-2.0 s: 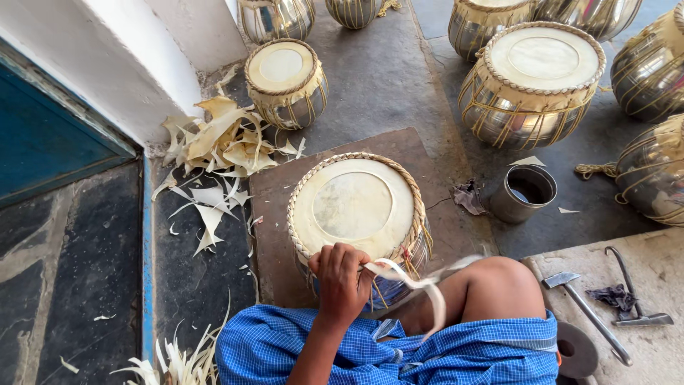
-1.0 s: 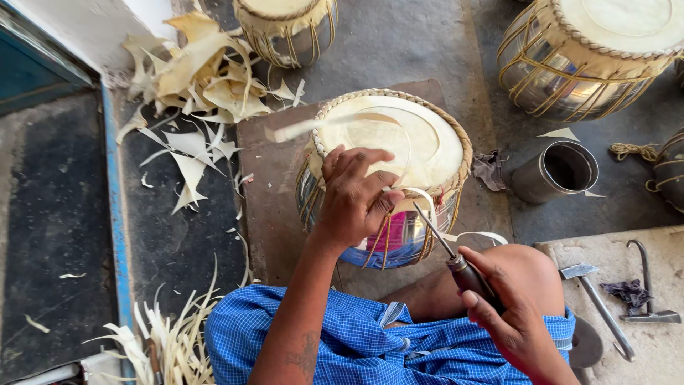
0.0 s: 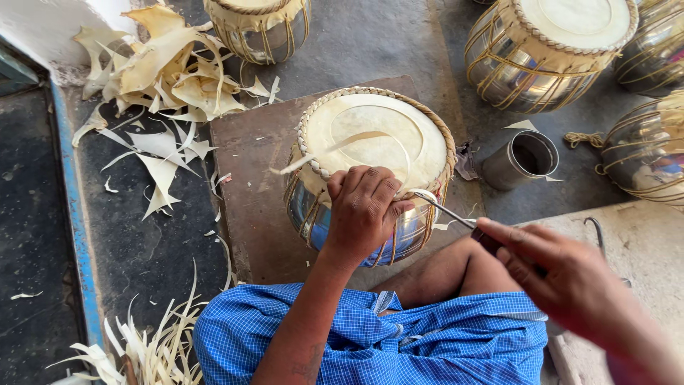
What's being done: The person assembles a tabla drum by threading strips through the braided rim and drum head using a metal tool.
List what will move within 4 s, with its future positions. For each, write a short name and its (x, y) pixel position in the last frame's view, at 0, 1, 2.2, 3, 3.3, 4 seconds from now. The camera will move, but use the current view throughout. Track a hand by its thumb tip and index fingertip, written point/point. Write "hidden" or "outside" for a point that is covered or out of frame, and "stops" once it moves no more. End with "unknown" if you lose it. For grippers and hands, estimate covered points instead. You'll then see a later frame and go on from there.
steel tabla drum with braided rim: (370, 171) (366, 166) (352, 153) (372, 198) (381, 217) (386, 206)
long pale rawhide strip: (363, 136) (359, 122) (319, 111) (363, 216) (371, 233) (379, 247)
metal awl with wooden handle: (478, 232) (459, 215) (387, 202) (411, 270) (407, 281) (406, 275)
left hand: (414, 203)/(399, 184) (406, 176)/(389, 181) (372, 149)/(352, 159) (407, 254)/(396, 235) (416, 277)/(405, 256) (408, 264)/(406, 263)
right hand: (500, 257)/(482, 221) (472, 227)/(463, 196) (396, 223)/(396, 184) (405, 287)/(404, 249) (403, 304)/(404, 266) (411, 297)/(415, 273)

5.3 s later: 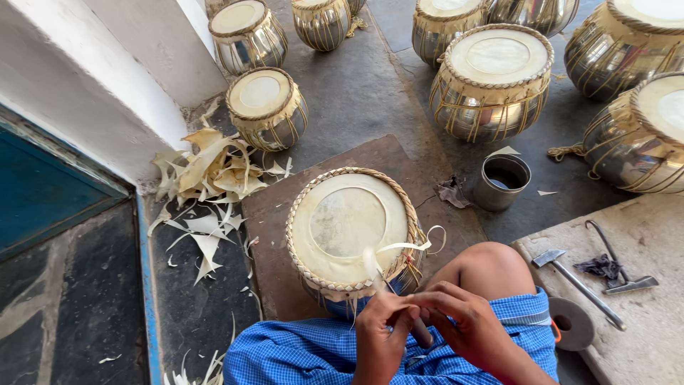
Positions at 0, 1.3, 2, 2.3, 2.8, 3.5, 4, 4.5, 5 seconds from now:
steel tabla drum with braided rim: (354, 237) (344, 236) (345, 236) (343, 232) (350, 216) (358, 233) stops
long pale rawhide strip: (376, 267) (360, 263) (360, 263) (369, 249) (380, 257) (385, 259) (387, 272) (401, 271) (405, 286)
metal awl with wooden handle: (417, 326) (417, 326) (417, 326) (394, 303) (440, 341) hidden hidden hidden outside
left hand: (417, 307)/(416, 304) (374, 281)/(368, 283) (375, 277)/(368, 279) (379, 278)/(373, 271) (372, 230)/(372, 222) (390, 279)/(387, 269) (389, 279)/(391, 269) (388, 282)/(388, 267) (384, 297)/(382, 281)
right hand: (423, 315)/(411, 299) (419, 325)/(410, 314) (384, 278)/(391, 270) (391, 313)/(393, 305) (442, 325)/(427, 322) (416, 292)/(415, 287) (410, 325)/(409, 318) (398, 295)/(407, 296) (411, 311)/(411, 305)

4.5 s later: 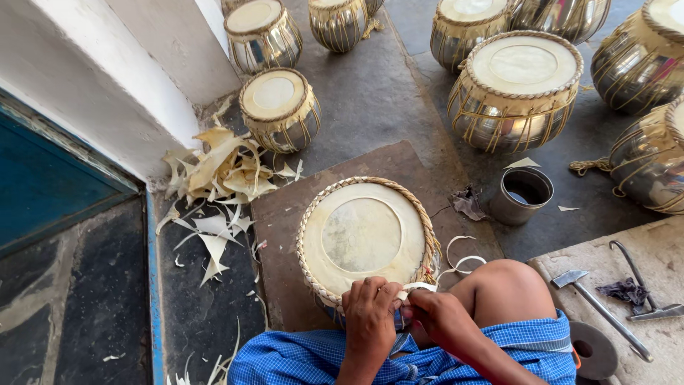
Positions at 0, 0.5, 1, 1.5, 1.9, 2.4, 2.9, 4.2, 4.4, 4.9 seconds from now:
steel tabla drum with braided rim: (366, 248) (364, 250) (358, 251) (351, 259) (358, 247) (360, 250) (359, 244) (356, 243) (355, 244) (355, 237)
long pale rawhide strip: (411, 288) (415, 304) (414, 298) (403, 299) (404, 282) (399, 271) (398, 270) (401, 268) (402, 266) (405, 264)
metal awl with wooden handle: hidden outside outside (447, 381) (448, 347) (434, 329) (437, 329) (439, 319) (437, 318) (443, 310)
left hand: (398, 301)/(398, 285) (394, 316)/(392, 299) (399, 310)/(390, 291) (388, 293)/(383, 296) (385, 281)/(378, 288) (387, 268)/(380, 273) (387, 268)/(380, 271) (412, 277)/(380, 272) (412, 275)/(379, 270) (415, 275)/(384, 265)
right hand: (408, 312)/(416, 313) (420, 330)/(420, 323) (423, 328)/(419, 321) outside (466, 381)/(456, 347) (465, 355)/(458, 314) (468, 353)/(459, 317) (465, 331)/(452, 308) (459, 331)/(448, 304) (465, 336)/(457, 298)

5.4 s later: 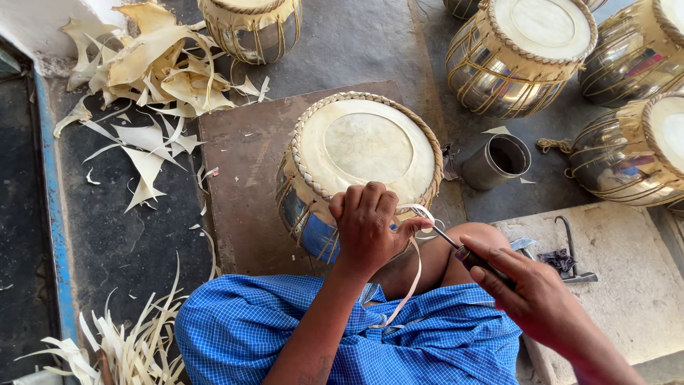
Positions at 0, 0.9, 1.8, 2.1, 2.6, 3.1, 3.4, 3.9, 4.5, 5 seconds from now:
steel tabla drum with braided rim: (360, 176) (352, 172) (349, 172) (354, 176) (360, 186) (373, 194) (380, 194) (383, 192) (370, 199) (386, 198)
long pale rawhide strip: (417, 210) (407, 203) (402, 190) (403, 198) (411, 239) (408, 259) (414, 255) (410, 257) (529, 272) (406, 259)
metal awl with wooden handle: (463, 253) (454, 247) (418, 249) (406, 253) (399, 274) (421, 304) stops
left hand: (432, 225)/(392, 205) (428, 214)/(381, 202) (420, 197)/(372, 197) (418, 204)/(375, 208) (409, 236)/(394, 230) (411, 267)/(395, 244) (417, 264)/(401, 244) (418, 266)/(401, 247) (391, 246)/(382, 244) (436, 279)/(428, 266)
right hand: (470, 273)/(464, 243) (469, 252)/(452, 233) (428, 257)/(413, 231) (405, 264)/(404, 229) (387, 281)/(391, 259) (431, 308)/(430, 280) (439, 259)/(429, 250) (422, 254)/(408, 252) (678, 312)/(644, 315) (445, 277)/(433, 278)

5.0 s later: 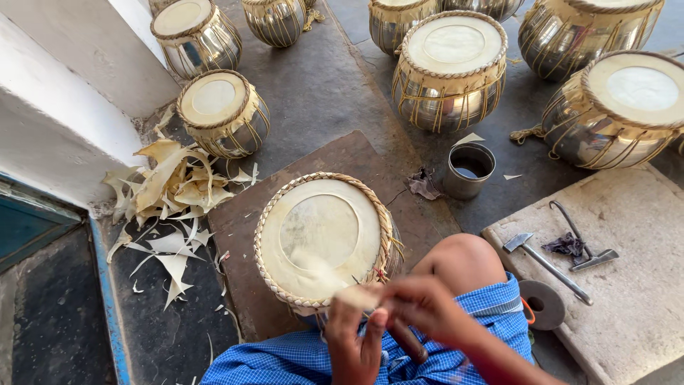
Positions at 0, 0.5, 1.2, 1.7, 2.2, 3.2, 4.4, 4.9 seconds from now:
long pale rawhide strip: (347, 294) (349, 273) (323, 309) (328, 306) (296, 289) (302, 287) (330, 294) (338, 287)
metal awl with wooden handle: (400, 332) (400, 332) (400, 332) (400, 332) (400, 332) (398, 332) (398, 307) (417, 314)
left hand: (369, 306)/(367, 295) (359, 309)/(370, 307) (372, 312)/(373, 301) (376, 313)/(375, 307) (337, 297)/(335, 296) (343, 287)/(337, 286) (365, 275)/(356, 268) (379, 270)/(371, 261)
right hand: (388, 301)/(382, 304) (382, 316)/(376, 315) (381, 315)/(376, 315) (384, 314)/(384, 318) (404, 316)/(406, 313) (408, 326)/(398, 312) (395, 322)/(396, 296) (418, 333)/(414, 311)

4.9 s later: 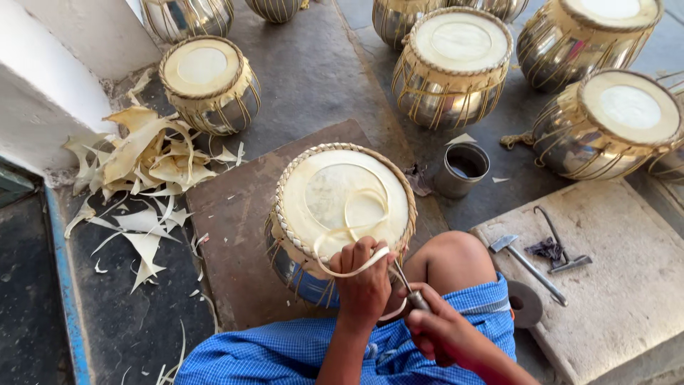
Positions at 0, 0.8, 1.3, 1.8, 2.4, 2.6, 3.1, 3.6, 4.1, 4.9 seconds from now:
long pale rawhide strip: (347, 269) (374, 308) (375, 243) (384, 298) (375, 268) (366, 254) (366, 263) (370, 262) (378, 270) (391, 296)
metal awl with wooden handle: (417, 301) (415, 369) (387, 343) stops
left hand: (391, 255)/(383, 246) (380, 268)/(376, 250) (378, 270)/(377, 257) (375, 269)/(372, 254) (375, 273)/(371, 254) (378, 265)/(370, 264) (378, 273)/(374, 270) (375, 269)/(366, 260) (378, 274)/(375, 258) (375, 277)/(375, 268)
right hand: (419, 319)/(414, 297) (415, 334)/(417, 334) (387, 283)/(387, 283) outside (377, 271)/(383, 272) (374, 277)/(380, 277) (385, 303)/(382, 296) (384, 278)/(386, 268) (379, 281)/(387, 277) (396, 288)/(397, 287)

